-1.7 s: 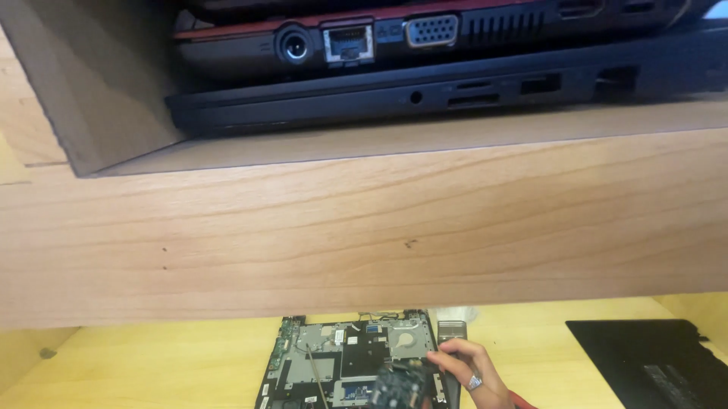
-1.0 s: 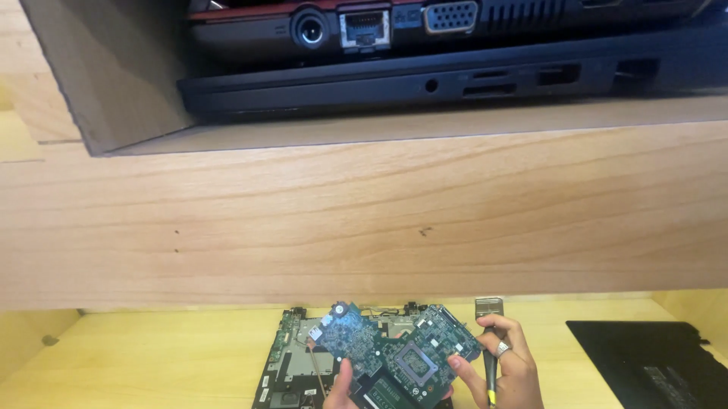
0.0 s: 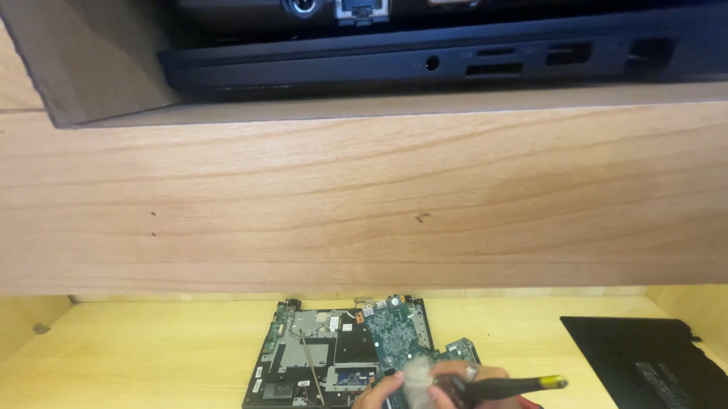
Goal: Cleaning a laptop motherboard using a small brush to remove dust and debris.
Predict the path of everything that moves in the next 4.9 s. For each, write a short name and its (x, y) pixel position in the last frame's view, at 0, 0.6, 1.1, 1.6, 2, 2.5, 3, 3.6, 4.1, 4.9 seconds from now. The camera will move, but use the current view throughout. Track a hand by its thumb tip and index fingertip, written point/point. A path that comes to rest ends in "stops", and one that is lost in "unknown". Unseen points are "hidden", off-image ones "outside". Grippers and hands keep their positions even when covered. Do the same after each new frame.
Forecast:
green laptop motherboard: (409, 354) (397, 348) (392, 349) (394, 350) (404, 341) (410, 355) (419, 362) (421, 365) (420, 367) (414, 361)
black-handled brush with yellow tip: (478, 389) (454, 385) (466, 379) (471, 379) (472, 366) (491, 373) (504, 367) (486, 371) (484, 361) (486, 355)
left hand: (410, 396)/(403, 372) (393, 356)/(378, 359) (393, 369)/(377, 353) (389, 354)/(374, 363) (404, 362)/(399, 357) (388, 332)/(376, 338) (394, 342)/(404, 350) (384, 335)/(392, 343) (386, 337)/(391, 348) (376, 334)/(382, 344)
right hand: (428, 390)/(426, 375) (423, 380)/(422, 363) (423, 377)/(420, 361) (429, 376)/(426, 361) (449, 349)/(451, 333) (455, 349)/(457, 335) (467, 361)/(465, 359) (443, 364)/(445, 346) (455, 357)/(451, 348) (451, 352)/(451, 337)

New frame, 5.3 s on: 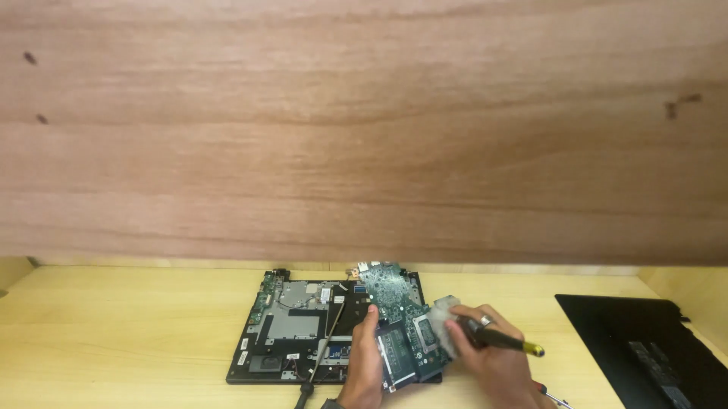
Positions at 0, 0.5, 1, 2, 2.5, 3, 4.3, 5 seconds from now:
green laptop motherboard: (407, 327) (406, 318) (415, 319) (414, 336) (413, 325) (410, 323) (415, 324) (391, 356)
black-handled brush with yellow tip: (483, 334) (450, 361) (428, 380) (481, 331) (453, 366) (458, 361) (424, 373) (470, 363)
left hand: (369, 308)/(369, 314) (373, 306)/(375, 312) (375, 306)/(382, 314) (369, 306)/(366, 314) (372, 305)/(371, 315) (373, 305)/(372, 316) (365, 307)/(370, 316) (361, 352)/(366, 326)
right hand: (447, 329)/(449, 315) (413, 355)/(414, 339) (392, 383)/(393, 363) (453, 319)/(456, 304) (413, 352)/(413, 334) (415, 351)/(416, 333) (406, 372)/(405, 357) (417, 360)/(422, 354)

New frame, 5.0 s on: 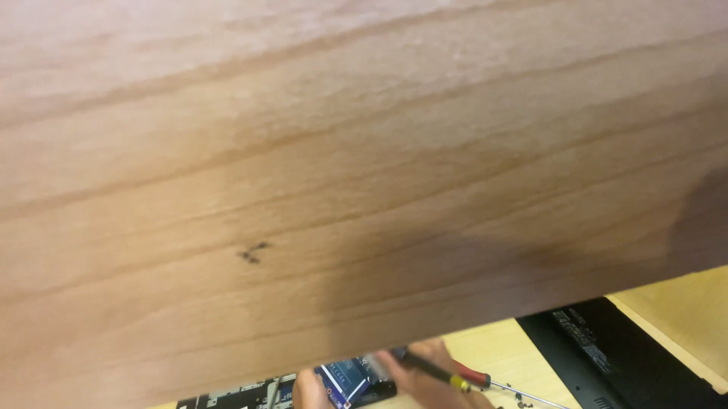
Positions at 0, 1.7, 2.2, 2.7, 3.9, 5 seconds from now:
green laptop motherboard: (350, 375) hidden hidden (369, 329) (367, 351) (360, 362)
black-handled brush with yellow tip: (419, 365) (397, 356) (394, 353) (391, 351) (399, 376) (387, 376)
right hand: (368, 375)/(373, 367) (374, 373)/(378, 343) unknown

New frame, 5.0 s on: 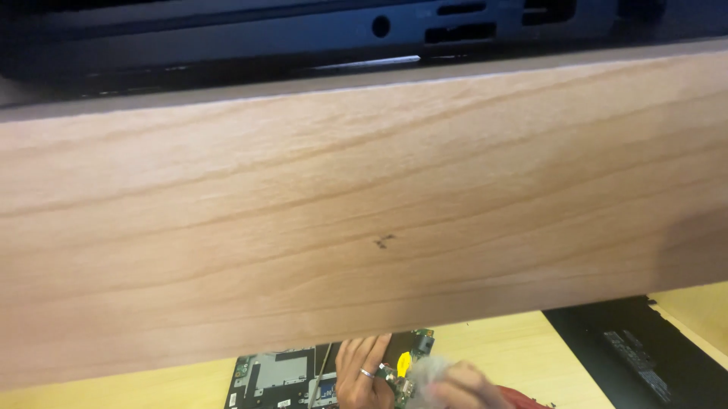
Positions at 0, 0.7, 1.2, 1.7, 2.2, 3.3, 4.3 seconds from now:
green laptop motherboard: (407, 366) (402, 367) (391, 358) (395, 357) (385, 356) (396, 350) (399, 344)
black-handled brush with yellow tip: (435, 382) (432, 382) (448, 366) (457, 362) (485, 361) (505, 333) hidden
left hand: (360, 360)/(387, 339) (346, 359)/(377, 337) (390, 349)/(400, 334) (394, 353)/(406, 339) (395, 357)/(385, 343) (371, 336)/(373, 347) (361, 334)/(370, 352)
right hand: (437, 387)/(450, 374) (450, 386)/(434, 366) (423, 360)/(424, 340) (429, 356)/(445, 341) (438, 334)/(452, 335) (445, 329)/(453, 327) unknown

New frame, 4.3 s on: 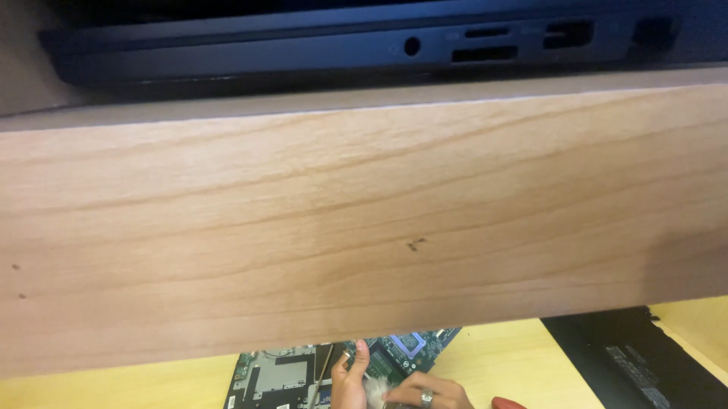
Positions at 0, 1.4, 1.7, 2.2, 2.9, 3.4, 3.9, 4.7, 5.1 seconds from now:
green laptop motherboard: (398, 352) (387, 362) (389, 357) (391, 354) (387, 355) (385, 353) (389, 348) (381, 340) (381, 343)
black-handled brush with yellow tip: hidden (465, 347) (429, 373) (455, 369) (424, 381) (449, 365) (492, 348) (433, 380) (449, 352)
left hand: (361, 341)/(369, 360) (359, 340)/(351, 353) (363, 342)/(360, 354) (362, 339)/(354, 353) (358, 340)/(367, 349) (361, 340)/(351, 352) (363, 338)/(353, 352) (364, 340)/(374, 347) (360, 336)/(367, 343)

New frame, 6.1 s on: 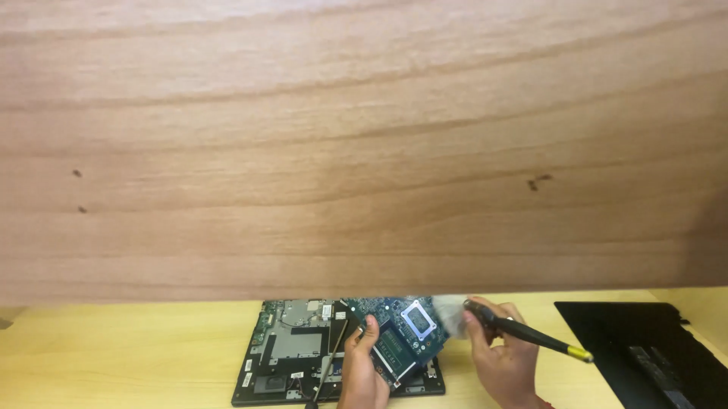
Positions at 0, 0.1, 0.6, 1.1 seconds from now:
black-handled brush with yellow tip: (510, 326) (510, 338) (513, 329) (477, 344)
right hand: (462, 320)/(465, 305) (467, 317)/(473, 299) (470, 314)/(474, 300) (438, 337)/(438, 321)

